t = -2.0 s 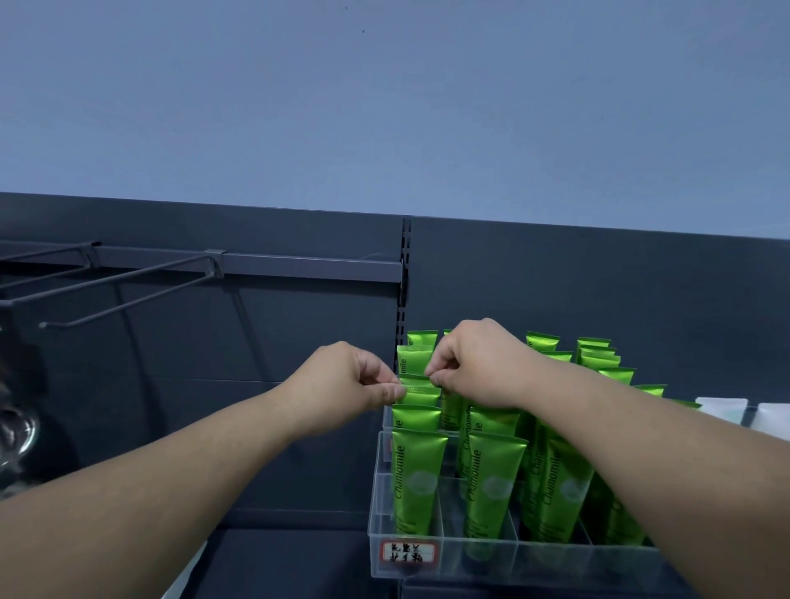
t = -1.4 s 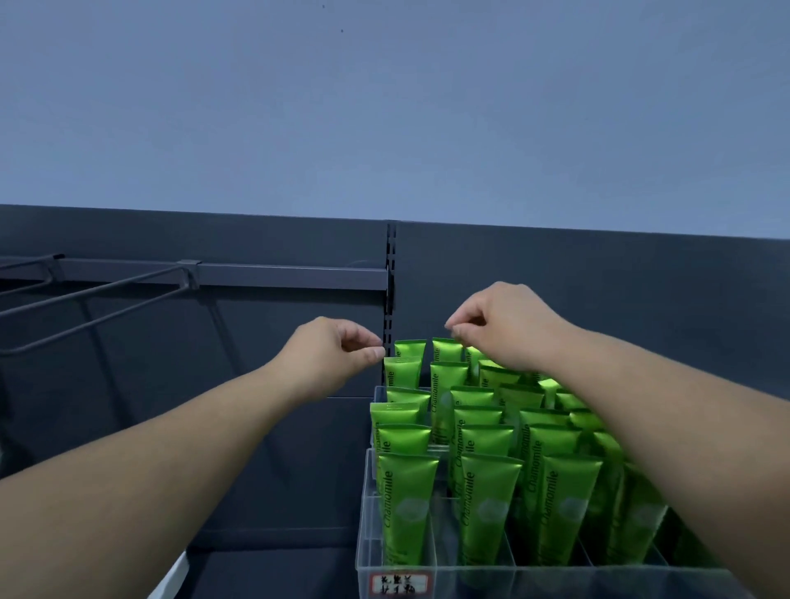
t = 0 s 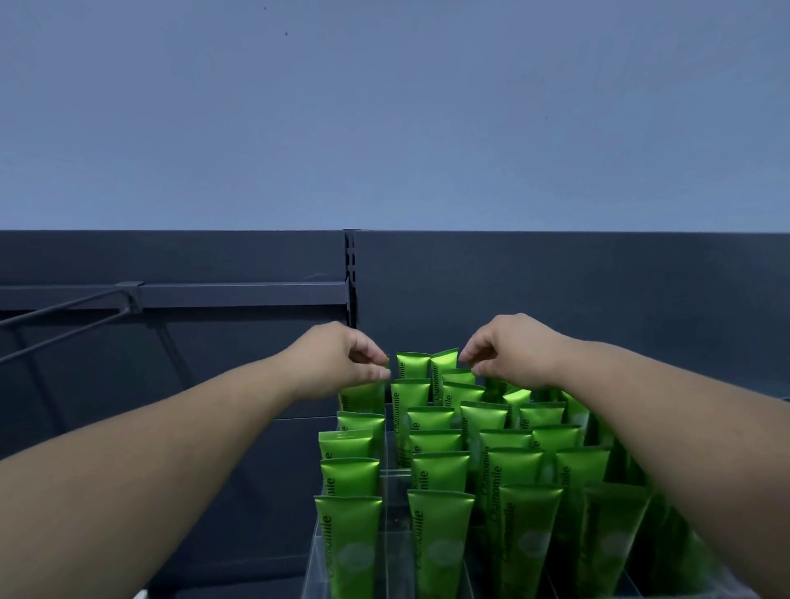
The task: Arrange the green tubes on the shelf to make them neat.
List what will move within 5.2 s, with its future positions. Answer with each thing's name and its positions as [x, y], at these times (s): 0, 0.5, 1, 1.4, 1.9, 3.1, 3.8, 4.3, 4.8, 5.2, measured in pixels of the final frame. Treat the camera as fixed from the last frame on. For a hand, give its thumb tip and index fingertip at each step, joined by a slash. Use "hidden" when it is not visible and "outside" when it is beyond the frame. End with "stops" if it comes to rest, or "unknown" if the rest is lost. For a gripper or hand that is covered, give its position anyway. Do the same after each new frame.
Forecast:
green tube: [444, 362] [444, 362] [444, 362] [444, 362] [446, 364] [450, 363] [459, 365] stops
left hand: [391, 375]/[388, 366] [422, 386]/[417, 381] [423, 390]/[415, 382] [431, 347]/[423, 340] [416, 349]/[414, 348] [423, 363]/[414, 355] [424, 364]/[420, 356] [441, 351]/[436, 344] [457, 364]/[460, 356] [456, 361]/[461, 357]
right hand: [472, 369]/[460, 363] [457, 372]/[461, 376] [459, 375]/[464, 377] [452, 338]/[443, 331] [444, 354]/[443, 355] [455, 346]/[452, 351] [463, 353]/[462, 358] [489, 315]/[488, 321] [501, 362]/[484, 349] [506, 366]/[486, 356]

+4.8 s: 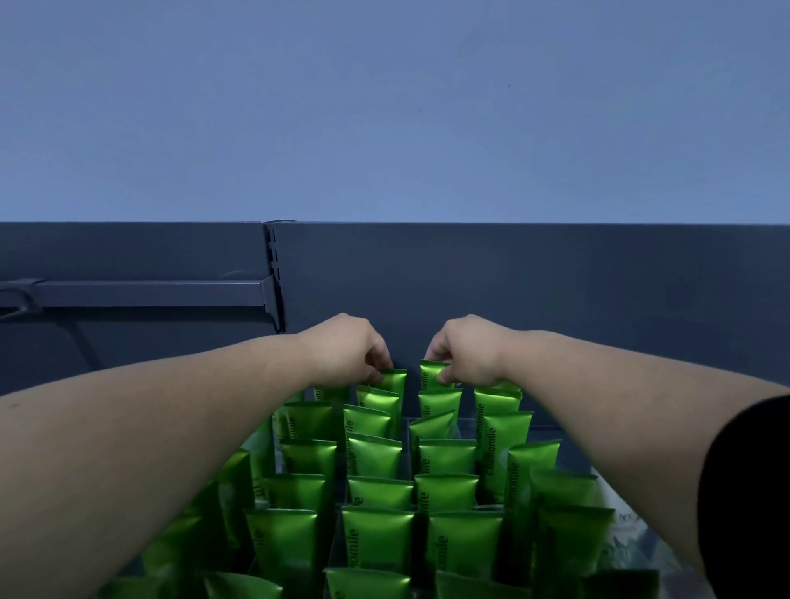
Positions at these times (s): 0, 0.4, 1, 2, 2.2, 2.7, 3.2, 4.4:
green tube: [434, 375] [436, 379] [436, 377] [455, 380] stops
green tube: [432, 426] [432, 426] [432, 426] [432, 426] [444, 427] [452, 424] [454, 425] [460, 432]
left hand: [381, 379]/[390, 369] [381, 375]/[391, 370] [380, 375]/[392, 370] [459, 410]/[432, 401] [452, 425]/[447, 412] [454, 414]/[455, 408] [450, 406]/[451, 409] [436, 406]/[417, 360]
right hand: [437, 377]/[424, 360] [441, 382]/[423, 369] [439, 372]/[423, 360] [484, 375]/[477, 365] [501, 421]/[487, 404] [501, 421]/[479, 413] [510, 428]/[487, 413] [565, 425]/[537, 386]

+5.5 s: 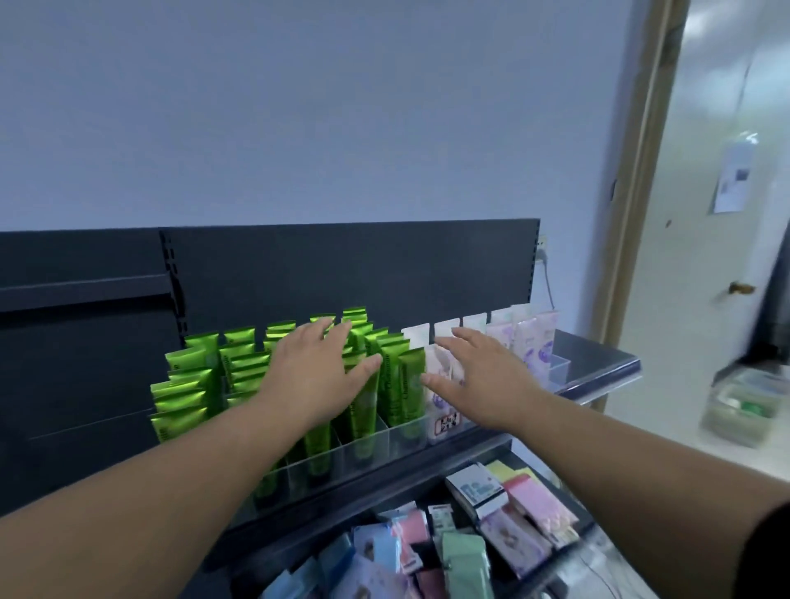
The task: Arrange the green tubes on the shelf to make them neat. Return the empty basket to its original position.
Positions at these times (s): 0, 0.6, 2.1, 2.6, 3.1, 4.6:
left hand: [378, 351]/[347, 312] [578, 398]/[532, 349] outside/[596, 576] outside outside unknown
right hand: [421, 371]/[433, 332] [627, 430]/[631, 384] outside outside outside outside

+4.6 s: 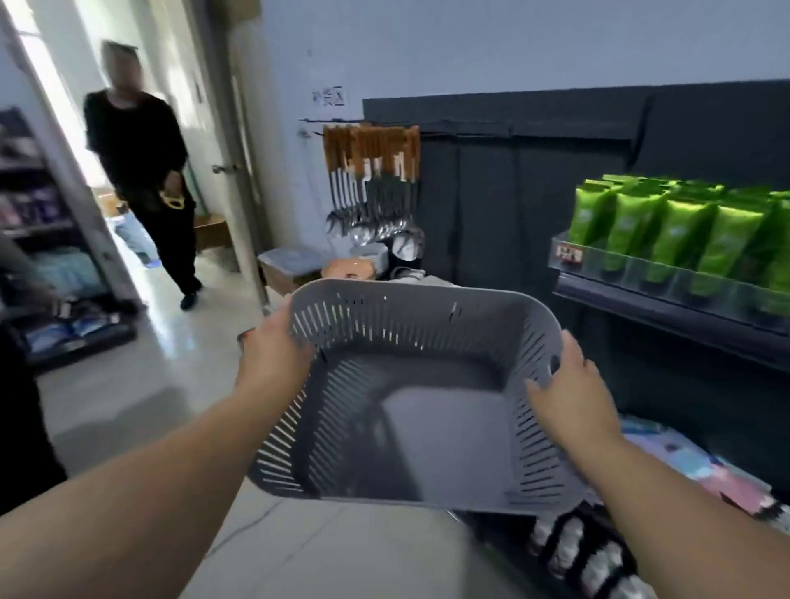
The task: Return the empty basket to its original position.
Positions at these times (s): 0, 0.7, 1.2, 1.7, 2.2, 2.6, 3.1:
gray slotted plastic basket: [417, 398] [220, 309] [230, 268] [205, 232] [217, 220] [231, 203] [251, 194]
left hand: [314, 329]/[311, 293] [141, 279]/[126, 250] [174, 257]/[160, 236] [170, 224]/[164, 207] [196, 214]/[191, 201] [217, 206]/[214, 193] [257, 200]/[261, 194]
right hand: [526, 379]/[563, 328] [316, 287]/[332, 258] [294, 255]/[307, 238] [262, 229]/[277, 218] [265, 219]/[278, 210] [274, 212]/[286, 201] [291, 216]/[304, 207]

